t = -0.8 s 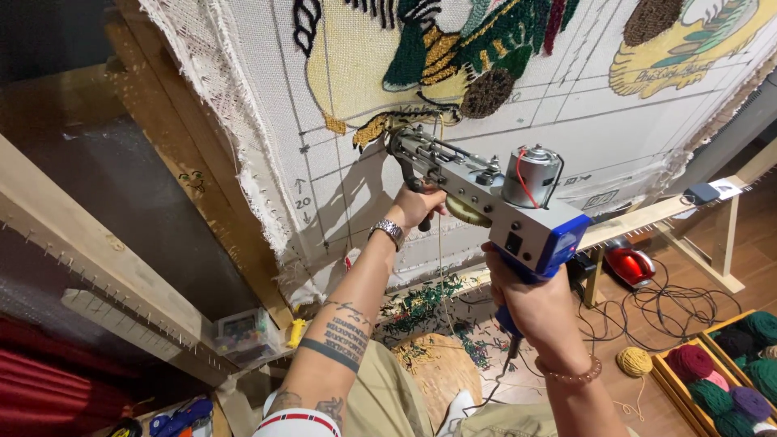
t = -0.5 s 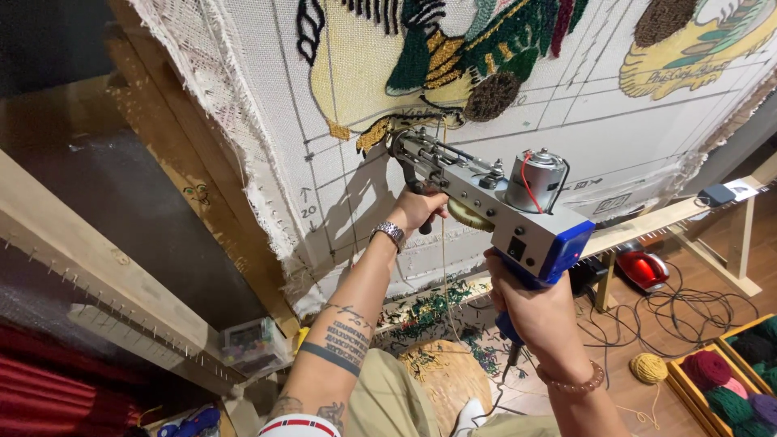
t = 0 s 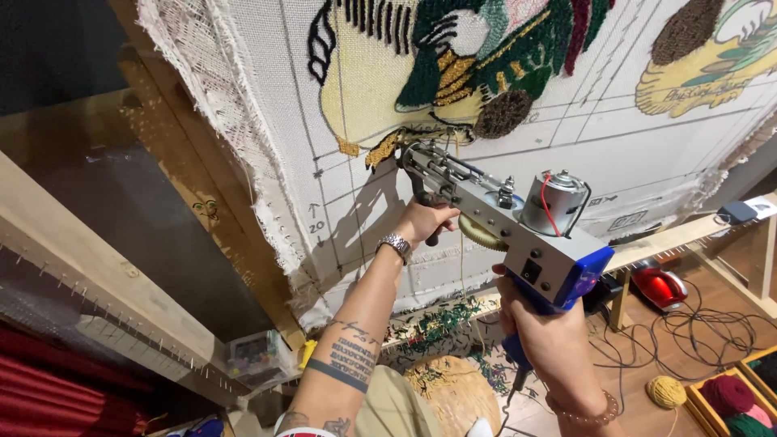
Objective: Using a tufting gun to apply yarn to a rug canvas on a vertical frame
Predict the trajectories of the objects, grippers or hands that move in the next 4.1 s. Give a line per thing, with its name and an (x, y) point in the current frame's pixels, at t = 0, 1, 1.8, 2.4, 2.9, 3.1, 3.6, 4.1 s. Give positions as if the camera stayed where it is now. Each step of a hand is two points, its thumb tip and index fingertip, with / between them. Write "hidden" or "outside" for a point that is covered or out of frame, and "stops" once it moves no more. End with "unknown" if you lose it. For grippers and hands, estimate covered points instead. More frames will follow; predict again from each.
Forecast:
silver and blue tufting gun: (512, 226) (503, 234) (574, 256) (606, 289) (581, 273) (574, 268) (535, 236) (522, 230)
left hand: (460, 212)/(455, 220) (449, 217)/(456, 216) (492, 230)/(492, 238) (511, 259)/(511, 266) (499, 255)/(497, 258) (495, 254)/(491, 252) (478, 229)/(474, 229) (469, 225)/(464, 221)
right hand: (504, 286)/(505, 267) (495, 288)/(507, 258) (577, 330)/(567, 306) (608, 367)/(598, 349) (579, 346)/(580, 339) (572, 337)/(569, 321) (530, 304)/(533, 306) (513, 295)/(513, 289)

